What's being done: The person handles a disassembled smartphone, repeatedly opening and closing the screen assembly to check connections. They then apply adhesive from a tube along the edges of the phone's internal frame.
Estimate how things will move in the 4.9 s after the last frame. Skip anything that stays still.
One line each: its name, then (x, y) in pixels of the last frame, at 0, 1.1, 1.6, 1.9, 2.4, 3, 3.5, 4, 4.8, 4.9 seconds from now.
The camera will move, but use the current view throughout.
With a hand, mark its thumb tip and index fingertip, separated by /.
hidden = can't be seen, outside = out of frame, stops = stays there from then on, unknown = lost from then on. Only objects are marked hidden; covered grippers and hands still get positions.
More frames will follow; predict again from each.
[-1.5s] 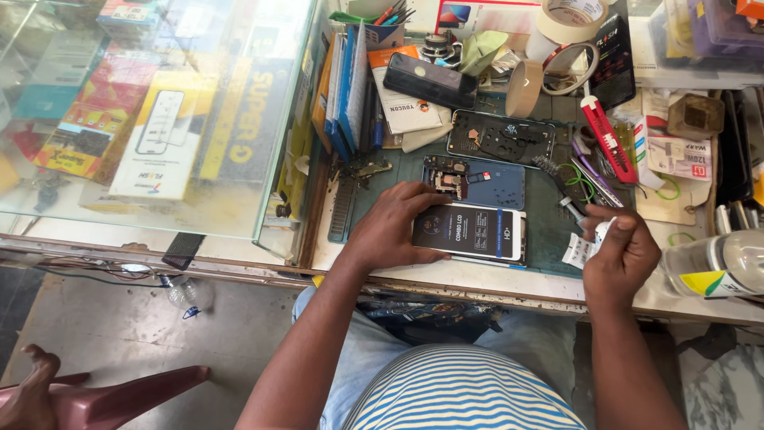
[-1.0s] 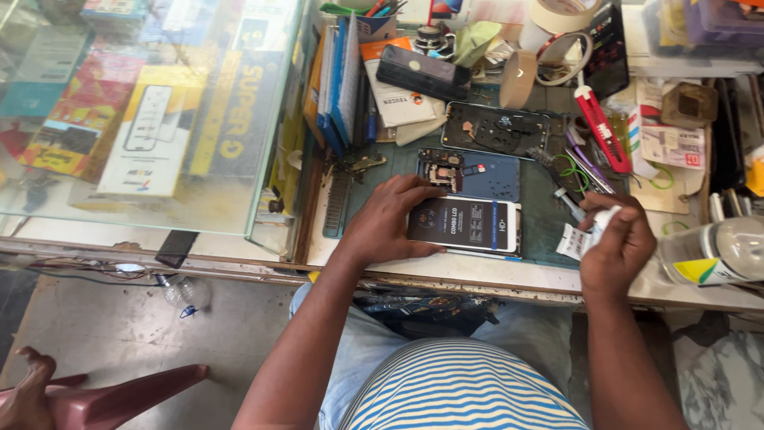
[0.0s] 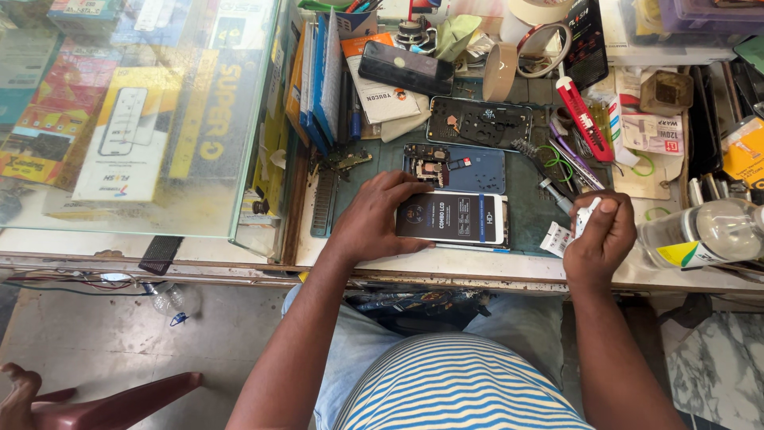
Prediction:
white adhesive tube: (583, 222) (585, 213) (579, 200) (582, 205) (583, 216) (597, 212) (556, 216) (557, 227) (587, 227) (577, 227)
small white tube cap: (596, 202) (598, 190) (586, 173) (592, 166) (582, 129) hidden hidden hidden hidden hidden
right hand: (608, 200)/(588, 205) (600, 197)/(590, 196) (591, 179)/(576, 178) (595, 167)/(580, 167) (578, 131)/(569, 138) (596, 135)/(598, 125) (535, 230)/(571, 185) (545, 240)/(562, 211) (588, 236)/(601, 220) (580, 236)/(605, 218)

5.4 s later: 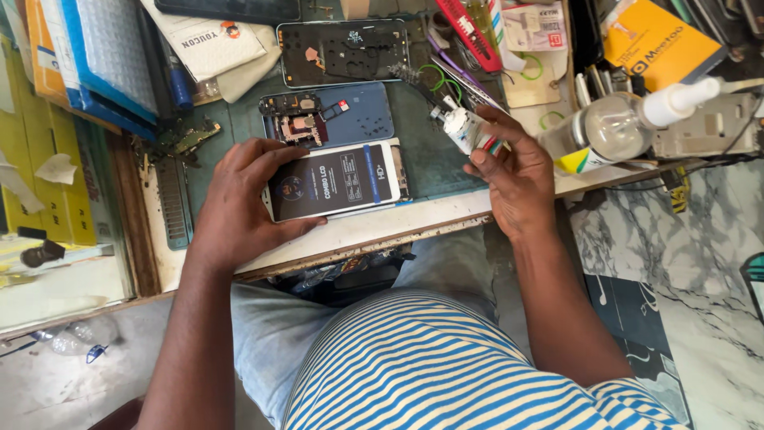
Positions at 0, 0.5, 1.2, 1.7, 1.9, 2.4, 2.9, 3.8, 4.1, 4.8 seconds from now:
white-bezel replacement LCD screen: (333, 180) (337, 190) (348, 208) (351, 208) (352, 209) (345, 207) (338, 209) stops
white adhesive tube: (472, 133) (450, 129) (392, 141) (353, 158) (351, 157) (345, 154) (332, 159) stops
left hand: (315, 226)/(298, 152) (326, 234)/(302, 156) (334, 251)/(316, 188) (336, 248)/(319, 194) (335, 248)/(323, 198) (344, 246)/(320, 199) (343, 239)/(319, 201) stops
right hand: (475, 154)/(484, 127) (449, 136)/(450, 119) (390, 151)/(388, 130) (353, 171)/(344, 149) (352, 172)/(339, 147) (349, 167)/(334, 144) (335, 172)/(318, 149) (335, 166)/(314, 151) stops

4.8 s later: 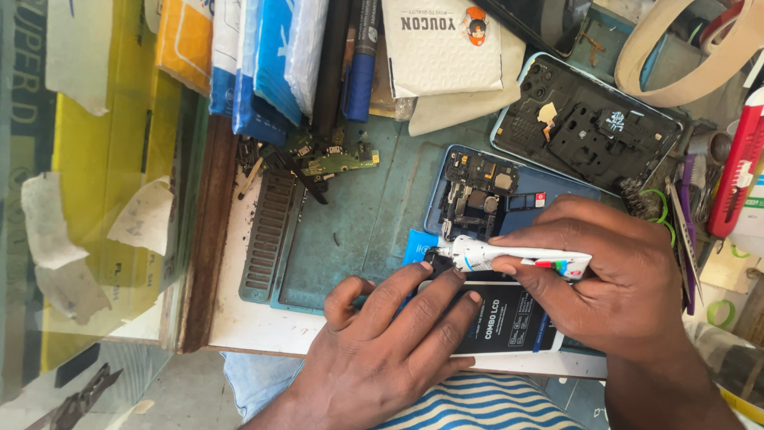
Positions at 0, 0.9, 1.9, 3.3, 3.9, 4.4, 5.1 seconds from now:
white adhesive tube: (514, 258) (533, 275) (570, 293) (605, 313) (617, 321) (646, 327) (635, 324)
left hand: (464, 359)/(465, 298) (459, 364)/(464, 295) (460, 365)/(464, 294) (458, 361)/(466, 282) (453, 361)/(463, 283) (454, 358)/(462, 282) (447, 356)/(472, 285)
right hand: (512, 261)/(506, 237) (515, 271)/(522, 250) (554, 290)/(565, 271) (591, 309)/(601, 296) (603, 314)/(614, 306) (636, 321)/(643, 319) (627, 321)/(623, 308)

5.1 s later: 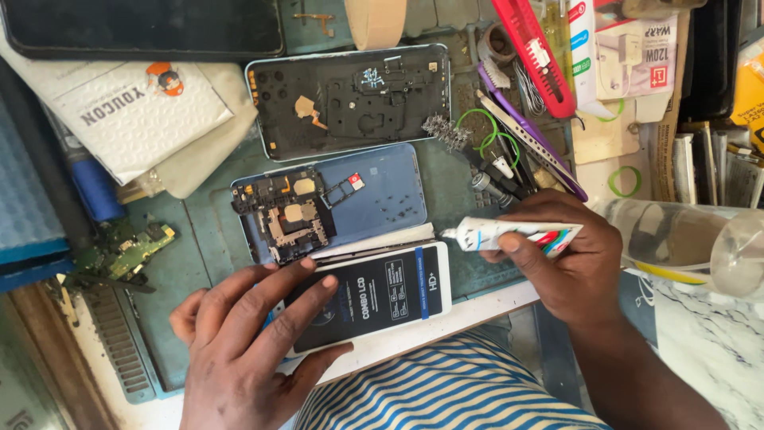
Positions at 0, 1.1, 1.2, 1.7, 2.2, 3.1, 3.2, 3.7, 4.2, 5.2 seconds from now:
white-bezel replacement LCD screen: (358, 299) (361, 302) (361, 302) (340, 313) (343, 316) (343, 314) (342, 314) (341, 313) (340, 313) (343, 302)
white adhesive tube: (516, 236) (504, 234) (509, 229) (512, 245) (506, 258) (511, 253) (513, 253) (517, 251) (522, 252) (514, 276)
left hand: (344, 350)/(326, 283) (344, 358)/(322, 293) (343, 359)/(318, 293) (313, 358)/(292, 298) (315, 359)/(292, 300) (315, 359)/(292, 296) (316, 358)/(290, 295) (318, 358)/(290, 295) (319, 358)/(289, 296) (315, 347)/(293, 279)
right hand: (506, 237)/(502, 224) (495, 238)/(492, 220) (498, 235)/(497, 218) (498, 248)/(506, 225) (490, 259)/(502, 236) (496, 255)/(507, 232) (497, 254)/(508, 231) (504, 252)/(514, 232) (510, 252)/(520, 232) (501, 274)/(511, 249)

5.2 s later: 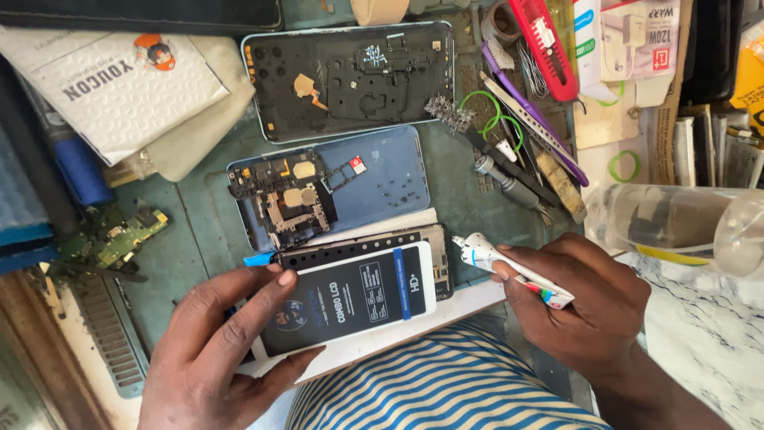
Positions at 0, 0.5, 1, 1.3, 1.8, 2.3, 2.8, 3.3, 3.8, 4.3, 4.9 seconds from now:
white-bezel replacement LCD screen: (339, 300) (336, 303) (334, 300) (333, 297) (334, 298) (337, 300) (337, 294) (342, 285) (343, 275) (344, 227) (340, 229)
white adhesive tube: (513, 270) (507, 287) (510, 303) (509, 312) (509, 308) (534, 278) (532, 291) (477, 330) (342, 386) (312, 372) (301, 345)
left hand: (310, 347)/(287, 277) (305, 352)/(280, 274) (307, 352)/(279, 271) (304, 351)/(280, 271) (306, 349)/(282, 269) (311, 353)/(285, 272) (313, 349)/(283, 262) (294, 331)/(278, 245) (288, 308)/(287, 224) (301, 248)/(285, 159) (298, 253)/(283, 156)
right hand: (499, 268)/(510, 243) (499, 289)/(503, 262) (497, 303)/(502, 278) (501, 311)/(500, 285) (501, 306)/(500, 284) (519, 272)/(517, 263) (519, 302)/(518, 279) (461, 336)/(469, 319) (331, 378)/(327, 379) (302, 366)/(299, 369) (285, 345)/(298, 337)

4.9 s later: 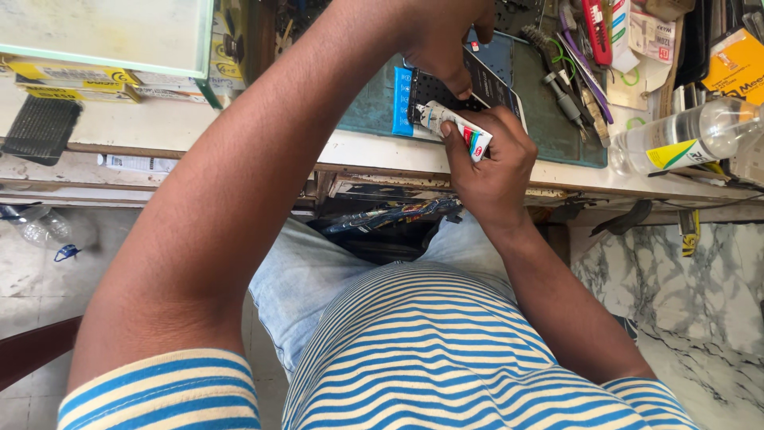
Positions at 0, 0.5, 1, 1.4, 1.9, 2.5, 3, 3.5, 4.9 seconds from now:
white adhesive tube: (455, 128) (452, 126) (457, 130) (460, 132) (479, 134) (475, 137) (478, 139) (483, 142) (507, 150)
left hand: (453, 95)/(475, 27) (455, 96)/(474, 26) (454, 98)/(471, 29) (452, 97)/(467, 28) (449, 101)/(467, 30) (442, 103)/(469, 31) (443, 108)/(468, 36) (442, 110)/(467, 36) (437, 107)/(466, 38)
right hand: (445, 124)/(456, 120) (442, 124)/(452, 122) (446, 127)/(453, 131) (449, 127)/(453, 131) (467, 130)/(470, 129) (463, 133)/(465, 131) (467, 134)/(468, 135) (473, 137)/(474, 138) (498, 144)/(499, 145)

